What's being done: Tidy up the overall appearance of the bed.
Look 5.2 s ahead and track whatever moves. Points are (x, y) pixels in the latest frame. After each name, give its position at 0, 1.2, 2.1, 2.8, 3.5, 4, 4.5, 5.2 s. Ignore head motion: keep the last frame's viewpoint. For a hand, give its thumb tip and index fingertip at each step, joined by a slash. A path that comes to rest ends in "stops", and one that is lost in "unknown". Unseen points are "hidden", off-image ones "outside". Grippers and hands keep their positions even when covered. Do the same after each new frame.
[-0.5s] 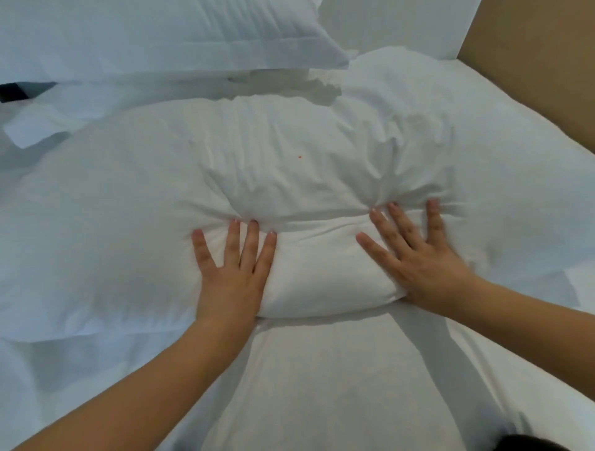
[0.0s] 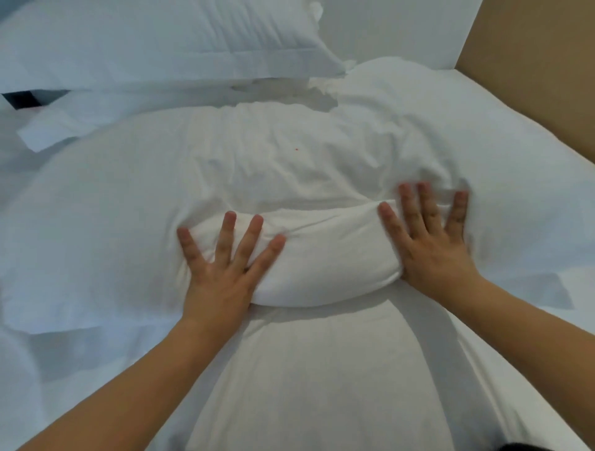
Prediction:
white pillow: (297, 191) (299, 171) hidden outside outside (458, 178) stops
white pillow: (163, 42) (163, 42) (163, 42) (163, 42) (163, 42) (163, 42) (163, 42) (175, 83)
left hand: (254, 284)/(275, 231) (266, 218)/(268, 207) unknown
right hand: (405, 242)/(388, 198) (395, 205)/(391, 187) unknown

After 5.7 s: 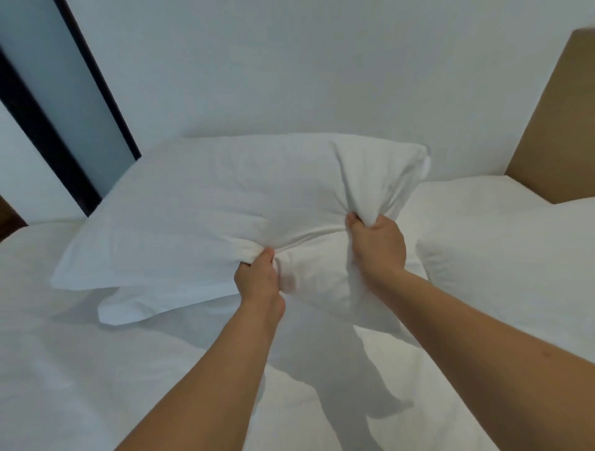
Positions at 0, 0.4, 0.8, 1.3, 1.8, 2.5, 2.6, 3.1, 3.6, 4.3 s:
white pillow: (256, 209) (352, 184) outside outside (570, 194) stops
white pillow: (172, 299) (172, 299) (172, 299) (172, 299) (172, 299) (172, 299) (172, 299) (259, 222) (331, 175) hidden
left hand: (275, 249)/(270, 249) (358, 182)/(351, 160) unknown
right hand: (353, 209)/(354, 225) outside unknown

